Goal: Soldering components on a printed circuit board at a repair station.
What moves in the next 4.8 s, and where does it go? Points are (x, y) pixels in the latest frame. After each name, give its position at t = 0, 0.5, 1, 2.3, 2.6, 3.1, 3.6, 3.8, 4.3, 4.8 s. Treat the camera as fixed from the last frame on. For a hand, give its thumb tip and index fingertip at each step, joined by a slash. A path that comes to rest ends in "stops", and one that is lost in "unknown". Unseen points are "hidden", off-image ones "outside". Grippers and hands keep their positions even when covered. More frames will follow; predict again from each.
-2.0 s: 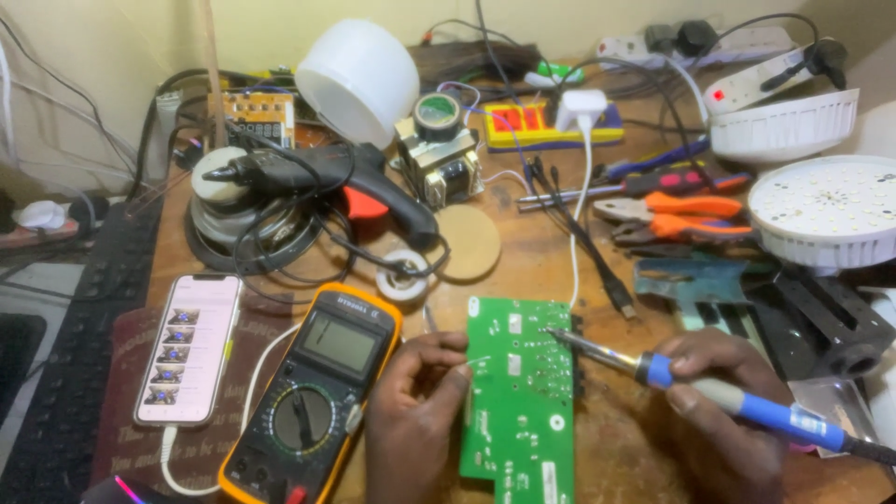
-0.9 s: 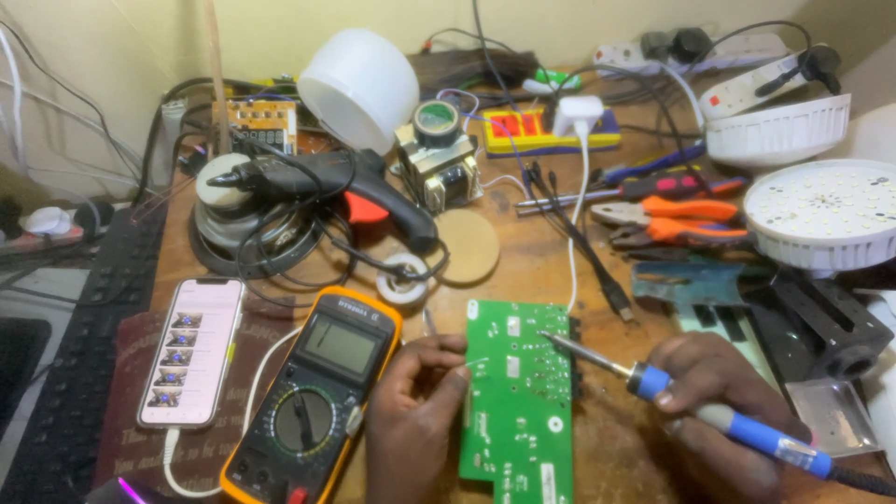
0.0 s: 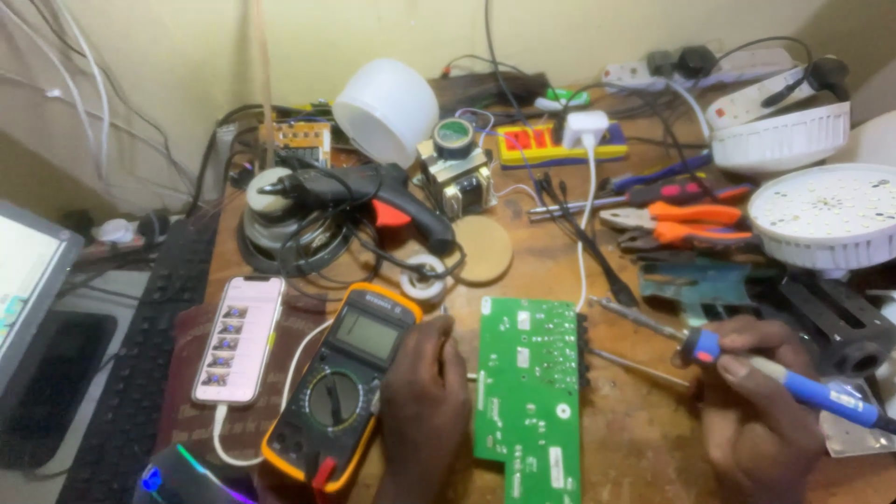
green printed circuit board: (531, 393) (531, 393) (536, 396) (604, 363) (610, 376) (622, 399) (634, 398) (618, 397) (576, 398) (567, 410)
blue soldering iron: (736, 361) (755, 372) (762, 363) (742, 317) (736, 321) (722, 322) (735, 324) (740, 331) (767, 377) (634, 390)
left hand: (446, 344)/(451, 321) (449, 357)/(461, 338) (514, 344)/(491, 276) (664, 426)/(633, 370) (621, 469)/(665, 425) (560, 307)/(562, 289) (566, 322)/(572, 308) (553, 322)/(559, 302) (540, 329)/(545, 312) (568, 319)/(574, 315)
right hand: (733, 372)/(729, 350) (751, 381)/(746, 359) (761, 366)/(751, 346) (691, 375)/(734, 300) (666, 380)/(725, 308) (657, 383)/(711, 313) (688, 390)/(735, 308) (711, 393)/(740, 323) (813, 381)/(778, 351) (609, 456)/(619, 374)

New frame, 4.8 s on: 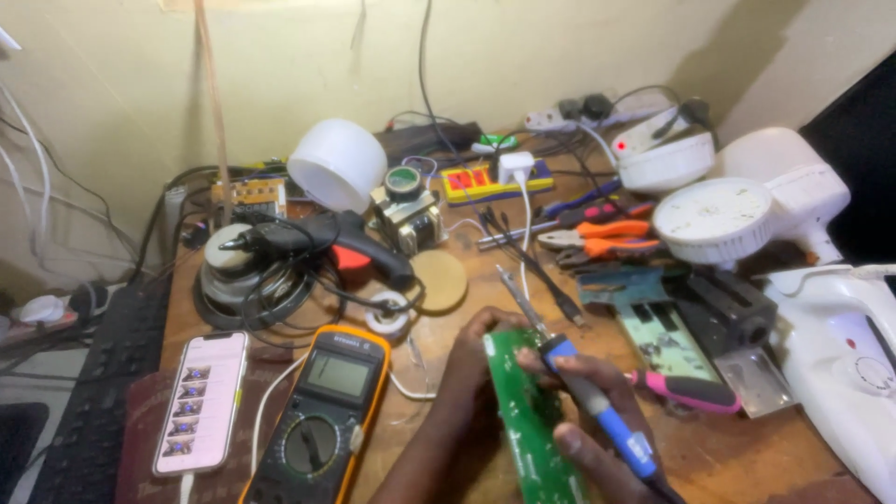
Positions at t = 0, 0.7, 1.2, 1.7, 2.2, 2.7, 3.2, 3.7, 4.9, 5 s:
blue soldering iron: (574, 378) (639, 395) (628, 399) (628, 402) (627, 402) (624, 400) (628, 396) (626, 396) (631, 390) (632, 390)
left hand: (517, 331)/(522, 326) (496, 349)/(514, 341) (496, 359)/(518, 345) (503, 373)/(512, 347) (503, 368)/(502, 347) (502, 365)/(497, 347) stops
right hand: (562, 438)/(561, 367) (644, 396)/(619, 372) (638, 399)/(612, 375) (631, 403)/(613, 382) (631, 405)/(613, 386) (628, 402)/(609, 384) (637, 396)/(614, 374) (631, 394)/(610, 376) (645, 389)/(618, 369) (644, 390)/(619, 370)

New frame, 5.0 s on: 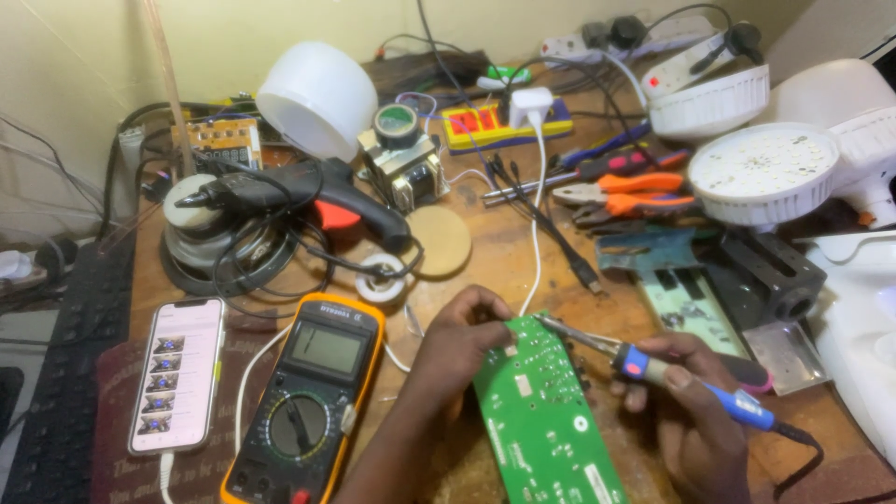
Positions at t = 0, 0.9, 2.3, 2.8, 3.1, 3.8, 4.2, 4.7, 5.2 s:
green printed circuit board: (539, 410) (537, 411) (509, 342) (511, 342) (513, 346) stops
blue soldering iron: (659, 372) (652, 382) (662, 253) (654, 255) (666, 256) (664, 257) (670, 258) (666, 261) (664, 265)
left hand: (511, 341)/(504, 322) (511, 343)/(504, 321) (494, 268)/(498, 265) (495, 267)/(495, 264) (494, 269)/(497, 265) (491, 266)/(493, 263) stops
right hand: (675, 375)/(645, 349) (656, 383)/(637, 360) (658, 242)/(637, 240) (647, 245)/(628, 242) (660, 245)/(641, 242) (658, 246)/(641, 244) (664, 253)/(645, 245) (659, 256)/(646, 247) (660, 266)/(643, 254)

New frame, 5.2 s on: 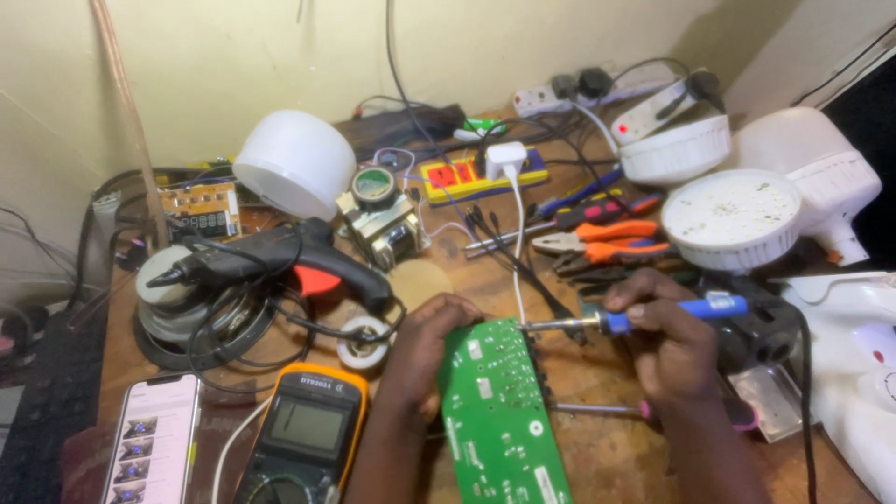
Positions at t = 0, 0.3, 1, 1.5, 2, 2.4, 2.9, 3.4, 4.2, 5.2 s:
green printed circuit board: (497, 416) (496, 417) (509, 423) (516, 427) (516, 427) (516, 427) (516, 427) (514, 441) (506, 441) (507, 440)
blue soldering iron: (643, 316) (643, 318) (639, 277) (648, 267) (653, 276) (655, 280) (659, 278) (639, 304) (625, 314) (620, 321)
left hand: (474, 315)/(473, 318) (475, 315)/(473, 316) (482, 330)/(483, 338) (367, 279)/(464, 230) (355, 268)/(457, 238) (359, 265)/(451, 240) (346, 267)/(430, 226) (451, 291)/(458, 284) (457, 301)/(469, 294) (458, 303)/(470, 293)
right hand: (638, 318)/(622, 305) (637, 321)/(620, 308) (666, 254)/(618, 243) (679, 254)/(632, 235) (682, 254)/(631, 243) (676, 256)/(632, 251) (682, 254)/(635, 251) (643, 268)/(600, 284) (627, 289)/(589, 303) (620, 292)/(583, 309)

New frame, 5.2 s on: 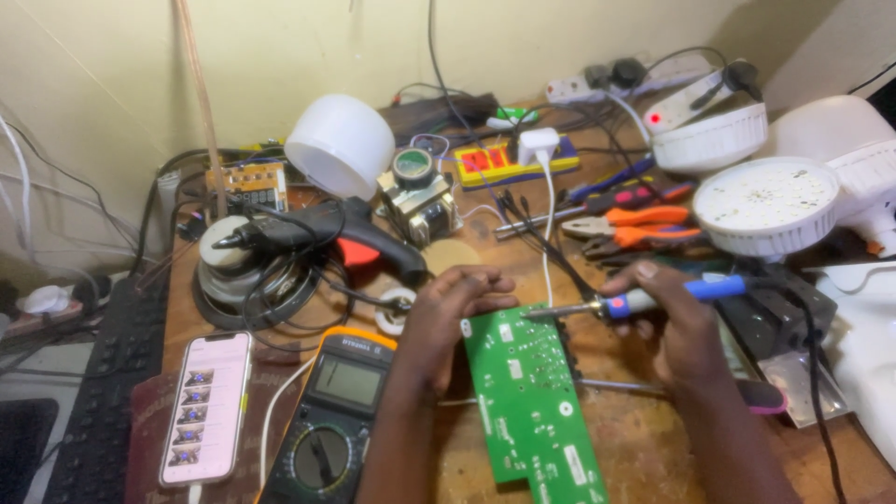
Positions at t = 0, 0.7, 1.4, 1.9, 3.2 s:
blue soldering iron: (643, 300) (641, 299) (654, 286) (667, 265) (692, 261)
left hand: (485, 277)/(497, 269) (484, 277)/(495, 271) (481, 275)/(493, 268) (424, 246)/(436, 187) (375, 234)/(448, 214)
right hand: (643, 271)/(606, 289) (648, 269)/(610, 285) (663, 259)/(621, 271) (690, 239)/(639, 233) (711, 236)/(669, 233)

